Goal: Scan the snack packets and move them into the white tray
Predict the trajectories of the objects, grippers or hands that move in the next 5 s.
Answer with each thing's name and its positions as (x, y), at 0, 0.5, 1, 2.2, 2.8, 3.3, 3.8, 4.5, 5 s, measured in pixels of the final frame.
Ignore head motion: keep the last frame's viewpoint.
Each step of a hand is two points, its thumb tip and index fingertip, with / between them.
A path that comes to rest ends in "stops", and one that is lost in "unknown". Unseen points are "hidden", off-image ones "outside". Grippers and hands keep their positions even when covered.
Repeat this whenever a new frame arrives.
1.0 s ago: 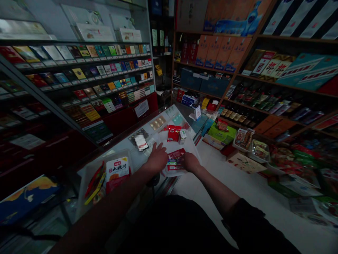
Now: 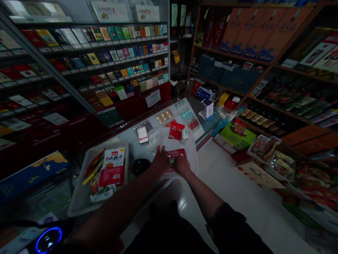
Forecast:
green stick snack packet: (172, 161) (170, 158) (150, 154) (132, 154) (137, 150) stops
left hand: (168, 161)/(169, 158) (162, 158)/(164, 158) (143, 154)/(145, 152) (128, 153)/(130, 150) (131, 151)/(135, 147) (128, 150)/(133, 145) (131, 154)/(136, 150) stops
right hand: (173, 163)/(175, 162) (175, 161)/(171, 156) (158, 155)/(161, 153) (142, 154)/(144, 152) (144, 150)/(147, 146) unknown

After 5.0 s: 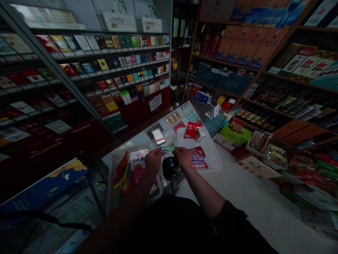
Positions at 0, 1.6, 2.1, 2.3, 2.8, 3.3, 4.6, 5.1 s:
purple stick snack packet: (198, 162) (198, 162) (198, 162) (198, 162) (198, 162) (198, 162) (200, 149) (188, 145)
right hand: (174, 150)/(173, 149) (139, 149)/(146, 143) (158, 148)/(163, 140) (172, 148)/(176, 141) (199, 155)/(198, 150) (203, 156)/(202, 155) (209, 149)/(207, 150) (200, 146)/(196, 147)

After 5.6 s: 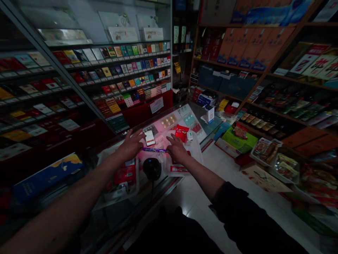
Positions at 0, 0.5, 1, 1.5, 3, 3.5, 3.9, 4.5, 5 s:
purple stick snack packet: (154, 150) (145, 152) (143, 152) (124, 159) (111, 159) hidden hidden hidden hidden
bright red snack packet: (181, 133) (181, 133) (181, 133) (181, 133) (181, 133) (181, 133) (181, 133) (176, 132) (171, 130)
left hand: (141, 148)/(142, 150) (132, 150)/(134, 152) (130, 151)/(131, 153) (113, 155)/(117, 155) (154, 150)/(156, 148) (169, 138)/(172, 133) (173, 131)/(175, 126) (174, 131)/(176, 129) (168, 126)/(169, 127)
right hand: (167, 151)/(166, 151) (160, 153)/(158, 153) (156, 152)/(155, 152) (135, 163)/(135, 162) (166, 155)/(167, 156) (187, 137)/(189, 137) (187, 130)/(188, 127) unknown

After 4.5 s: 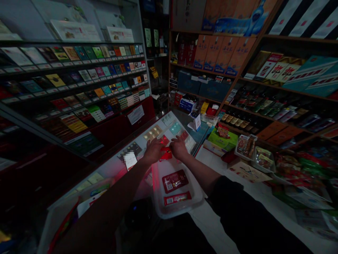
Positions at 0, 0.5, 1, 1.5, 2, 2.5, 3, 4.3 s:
bright red snack packet: (165, 150) (159, 152) (146, 164) (131, 175) (126, 182) (125, 180) (127, 182) (129, 182)
left hand: (163, 151)/(165, 148) (155, 150)/(156, 150) (140, 166)/(143, 162) (114, 179)/(122, 169) (105, 190)/(110, 185) (105, 191)/(107, 189) (105, 192)/(107, 193) (108, 192)/(107, 195)

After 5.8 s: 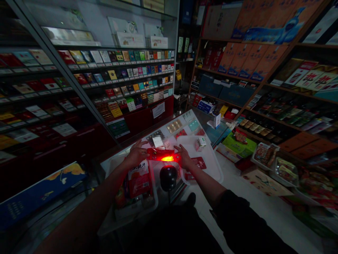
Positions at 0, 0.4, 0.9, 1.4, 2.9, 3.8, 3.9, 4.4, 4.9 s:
bright red snack packet: (161, 155) (161, 155) (161, 155) (160, 155) (128, 192) (135, 204) stops
left hand: (149, 154)/(148, 157) (150, 155)/(150, 156) (150, 155)/(149, 157) (149, 155)/(148, 158) (108, 204)/(107, 203) (157, 170)/(156, 168) (166, 168)/(165, 165) (189, 161)/(188, 158) (192, 165)/(191, 160)
right hand: (173, 160)/(172, 160) (173, 161)/(173, 162) (173, 158)/(172, 160) (173, 159)/(173, 160) (145, 190)/(143, 193) (174, 178)/(171, 177) (182, 175)/(179, 174) (200, 166)/(201, 163) (201, 164)/(201, 159)

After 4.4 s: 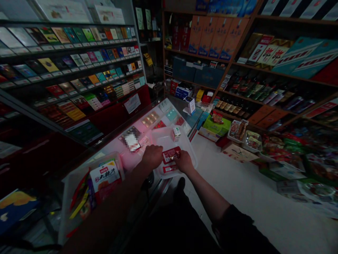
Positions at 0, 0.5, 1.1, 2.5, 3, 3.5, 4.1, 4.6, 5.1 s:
dark red flat snack packet: (171, 155) (172, 155) (172, 156) (154, 149) (147, 155) (144, 156) (105, 161) (88, 169) (98, 168)
left hand: (162, 156)/(162, 153) (168, 159)/(167, 154) (166, 153)/(165, 153) (138, 151)/(140, 152) (131, 157)/(133, 158) (127, 159)/(130, 160) (84, 164)/(91, 164) (65, 176)/(72, 174) (101, 165)/(103, 161)
right hand: (175, 158)/(176, 154) (177, 155)/(177, 150) (179, 153)/(179, 148) (166, 144)/(164, 145) (159, 149)/(157, 150) (155, 149)/(154, 150) (122, 154)/(119, 154) (104, 159)/(103, 158) (133, 149)/(132, 148)

